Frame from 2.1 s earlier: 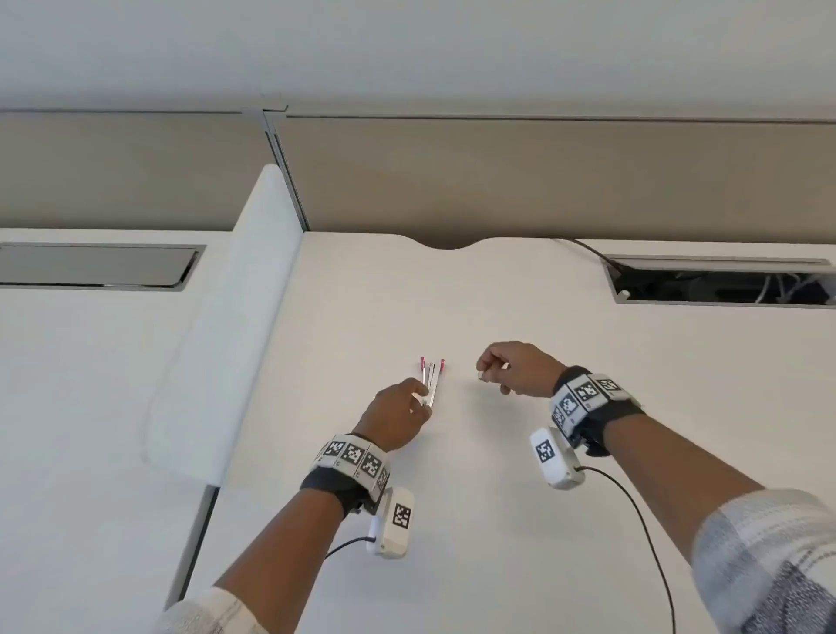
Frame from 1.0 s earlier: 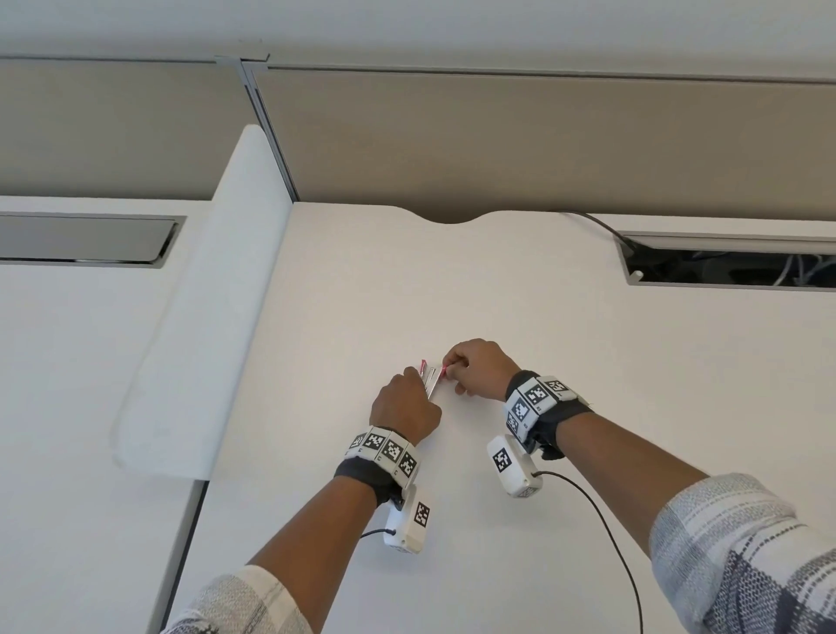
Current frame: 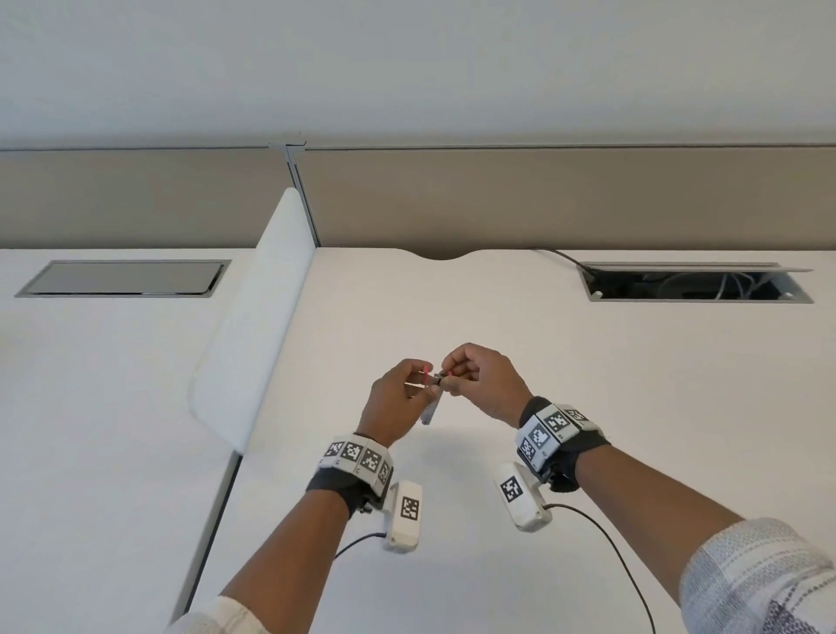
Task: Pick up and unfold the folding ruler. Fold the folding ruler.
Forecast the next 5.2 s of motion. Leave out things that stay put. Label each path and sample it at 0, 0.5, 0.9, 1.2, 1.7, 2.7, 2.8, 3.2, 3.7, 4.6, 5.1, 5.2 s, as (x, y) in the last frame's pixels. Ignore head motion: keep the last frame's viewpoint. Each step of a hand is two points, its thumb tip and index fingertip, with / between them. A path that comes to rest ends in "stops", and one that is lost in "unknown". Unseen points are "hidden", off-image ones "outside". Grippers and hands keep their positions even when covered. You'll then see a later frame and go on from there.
slim silver hinged tool with pink tips (stapler-like folding ruler): (430, 392) (425, 393) (420, 385) (422, 375) (445, 387) (458, 412) (459, 415) (460, 419) (450, 421) (410, 411) (424, 398) (423, 399)
left hand: (436, 389)/(433, 376) (411, 362)/(416, 370) (413, 355)/(417, 357) (415, 363)/(432, 367) (442, 363)/(459, 369) (459, 380)/(484, 391) (460, 385)/(484, 394) (459, 393)/(481, 401) (451, 399)/(467, 404) (407, 391)/(428, 393) (419, 385)/(439, 385) (417, 386)/(437, 386)
right hand: (446, 384)/(448, 373) (469, 373)/(478, 379) (475, 382)/(489, 386) (473, 401)/(491, 404) (485, 390)/(486, 386) (489, 370)/(473, 358) (488, 376)/(473, 368) (487, 387)/(474, 387) (470, 407)/(462, 407) (510, 360)/(501, 357) (483, 364)/(480, 355) (482, 367)/(479, 358)

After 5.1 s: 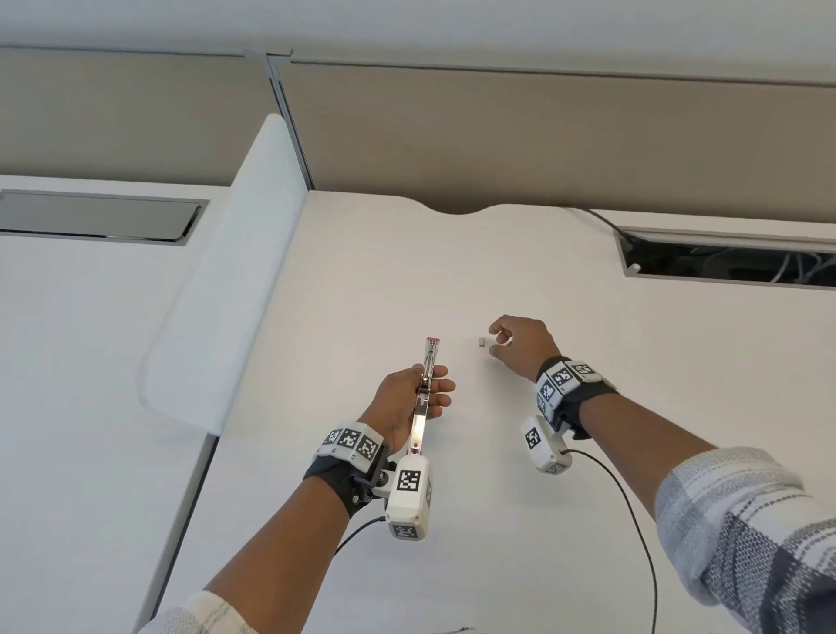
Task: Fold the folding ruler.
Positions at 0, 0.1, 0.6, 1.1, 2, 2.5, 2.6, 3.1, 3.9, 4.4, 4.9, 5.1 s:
slim silver hinged tool with pink tips (stapler-like folding ruler): (425, 391) (423, 390) (414, 391) (424, 404) (450, 468) (452, 485) (451, 487) (451, 491) (449, 514) (452, 511) stops
tiny silver staple strip: (482, 341) (482, 341) (473, 346) (462, 352) hidden hidden hidden hidden hidden hidden hidden hidden
left hand: (419, 376)/(443, 376) (418, 375)/(441, 376) (411, 373)/(432, 374) (427, 382)/(446, 380) (450, 435)/(478, 439) (452, 452)/(481, 456) (450, 453)/(479, 459) (452, 470)/(477, 469) (450, 495)/(472, 502) (457, 491)/(479, 492) (460, 487)/(479, 487) (458, 484)/(479, 484)
right hand: (496, 350)/(493, 338) (494, 352)/(491, 340) (487, 344)/(482, 343) (460, 359)/(461, 357) (458, 437)/(460, 433) (464, 454)/(463, 452) (461, 454)/(463, 452) (473, 456)/(466, 452) (481, 481)/(462, 483) (501, 460)/(471, 465) (517, 462)/(471, 464) (515, 454)/(479, 445)

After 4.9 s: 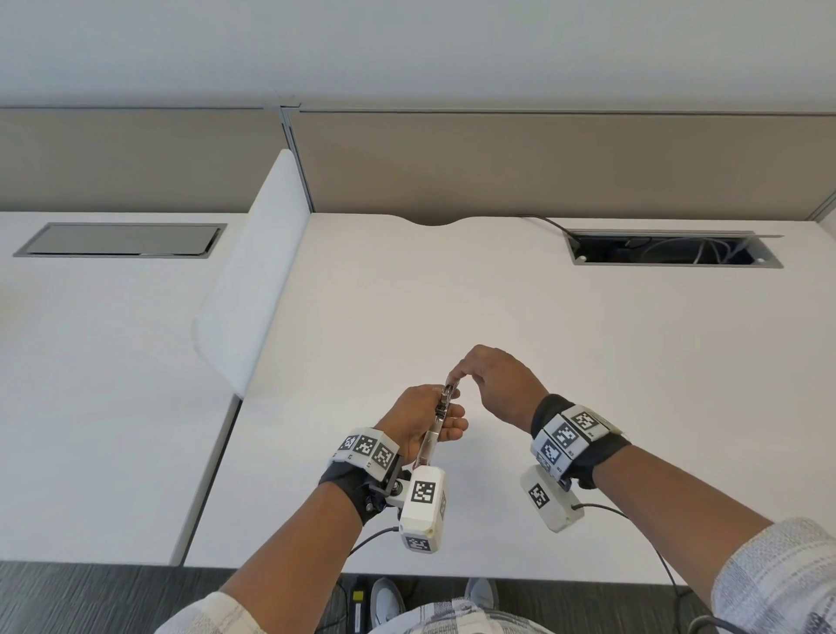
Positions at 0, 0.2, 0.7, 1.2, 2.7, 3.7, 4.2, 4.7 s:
slim silver hinged tool with pink tips (stapler-like folding ruler): (439, 417) (441, 414) (439, 402) (442, 399) (439, 386) (452, 390) (452, 388) (452, 383)
left hand: (443, 398)/(458, 398) (441, 396)/(458, 396) (436, 383)/(458, 382) (435, 380)/(455, 377) (432, 362)/(452, 357) (452, 359)/(475, 367) (450, 367)/(473, 376) (448, 368)/(473, 377)
right hand: (486, 378)/(451, 384) (484, 371)/(456, 369) (452, 382)/(448, 381) (456, 371)/(448, 371) (467, 357)/(452, 338) (463, 346)/(468, 344) (467, 349)/(469, 353) (466, 350)/(466, 354)

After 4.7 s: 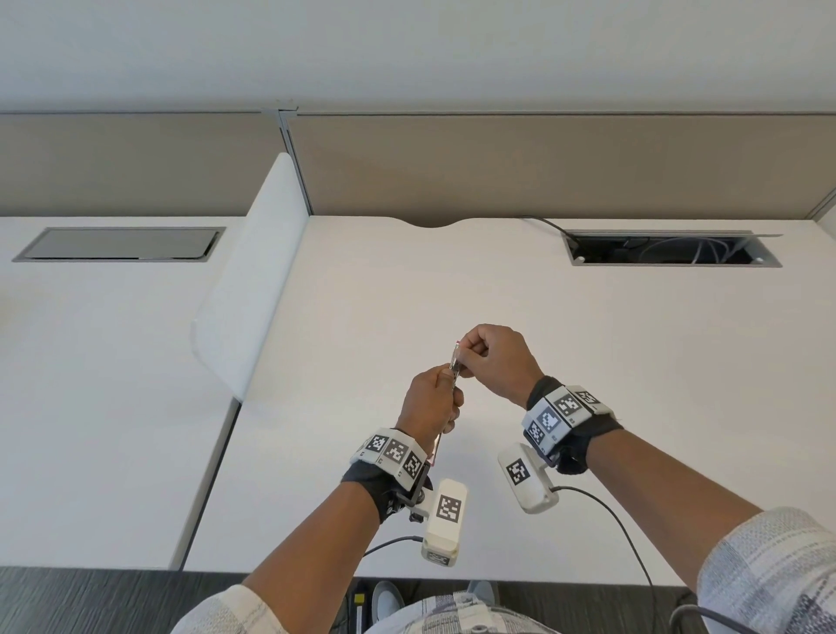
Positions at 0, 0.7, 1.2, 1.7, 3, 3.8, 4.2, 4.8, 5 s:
slim silver hinged tool with pink tips (stapler-like folding ruler): (451, 386) (448, 366) (451, 368) (444, 366) (436, 352) (421, 364) (423, 377) stops
left hand: (447, 370)/(472, 379) (440, 366)/(460, 380) (443, 371)/(450, 388) (431, 377)/(442, 387) (426, 341)/(442, 368) (415, 335)/(429, 357) (421, 348)/(433, 371) (422, 358)/(442, 371) (425, 356)/(440, 377)
right hand: (464, 352)/(464, 357) (460, 346)/(458, 351) (452, 346)/(467, 355) (446, 347)/(455, 358) (440, 328)/(451, 338) (434, 352)/(432, 356) (443, 373)/(429, 353) (449, 379)/(429, 366) (449, 382)/(434, 363)

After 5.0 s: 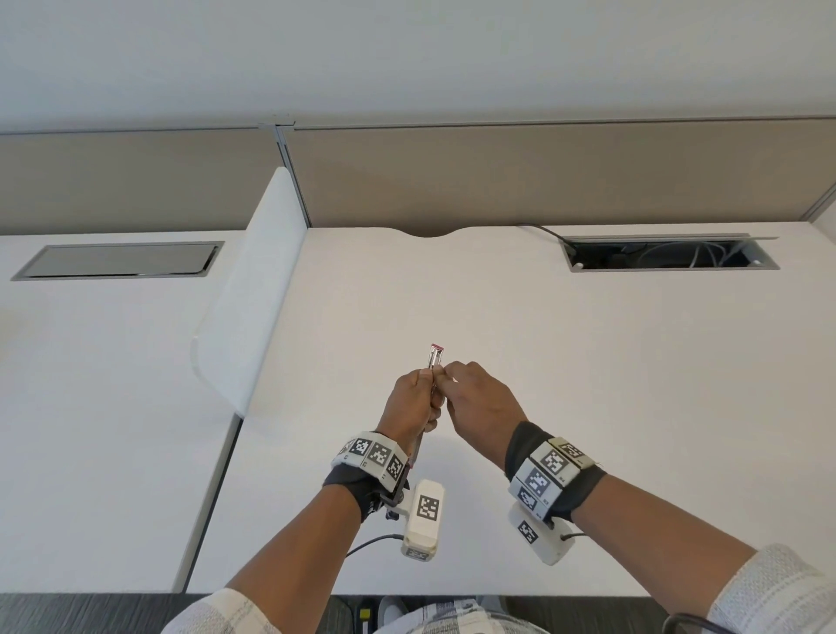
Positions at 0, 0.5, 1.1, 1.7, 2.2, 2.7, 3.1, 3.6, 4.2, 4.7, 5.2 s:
slim silver hinged tool with pink tips (stapler-like folding ruler): (428, 395) (428, 399) (426, 390) (427, 398) (424, 396) (421, 430) (424, 423) (432, 409) (438, 407) (439, 400) (433, 405)
left hand: (427, 368)/(443, 389) (426, 373)/(446, 388) (423, 366)/(444, 379) (427, 364)/(448, 379) (423, 364)/(440, 378) (430, 403)/(439, 414) (435, 393)/(445, 406) (432, 381)/(451, 390) (435, 383)/(458, 397) (431, 383)/(453, 396) (434, 386)/(449, 382)
right hand: (452, 394)/(436, 375) (450, 386)/(430, 379) (452, 390)/(431, 381) (452, 373)/(435, 355) (451, 391)/(427, 374) (448, 411)/(432, 419) (454, 401)/(440, 400) (454, 383)/(437, 377) (448, 373)/(452, 368) (446, 374)/(445, 375) (462, 378)/(453, 364)

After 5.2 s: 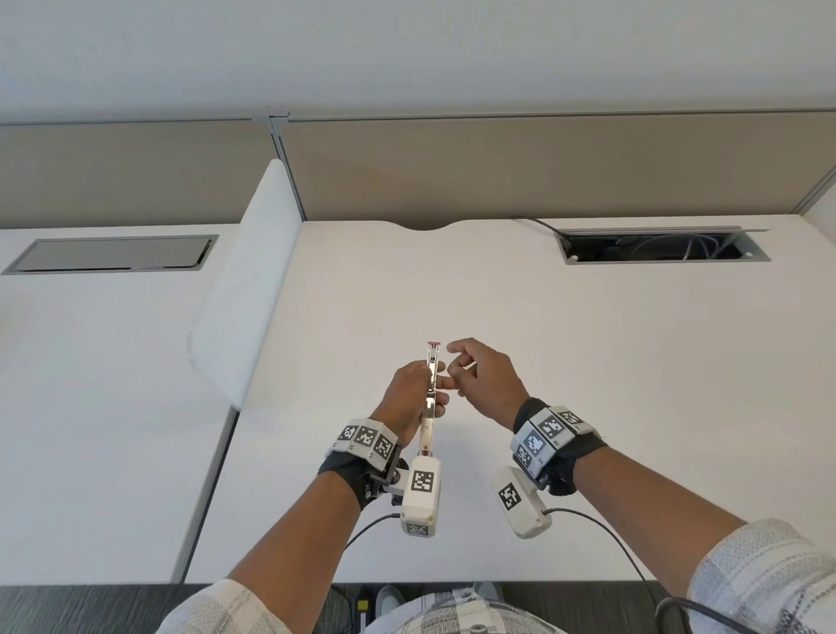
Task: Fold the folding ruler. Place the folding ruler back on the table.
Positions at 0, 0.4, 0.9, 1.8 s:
slim silver hinged tool with pink tips (stapler-like folding ruler): (430, 395) (421, 378) (430, 363) (444, 357)
left hand: (430, 376)/(445, 371) (413, 361)/(423, 350) (427, 359)/(447, 369) (445, 348)/(447, 378)
right hand: (458, 367)/(450, 355) (458, 404)/(444, 389) (434, 373)/(448, 368) (445, 338)/(445, 356)

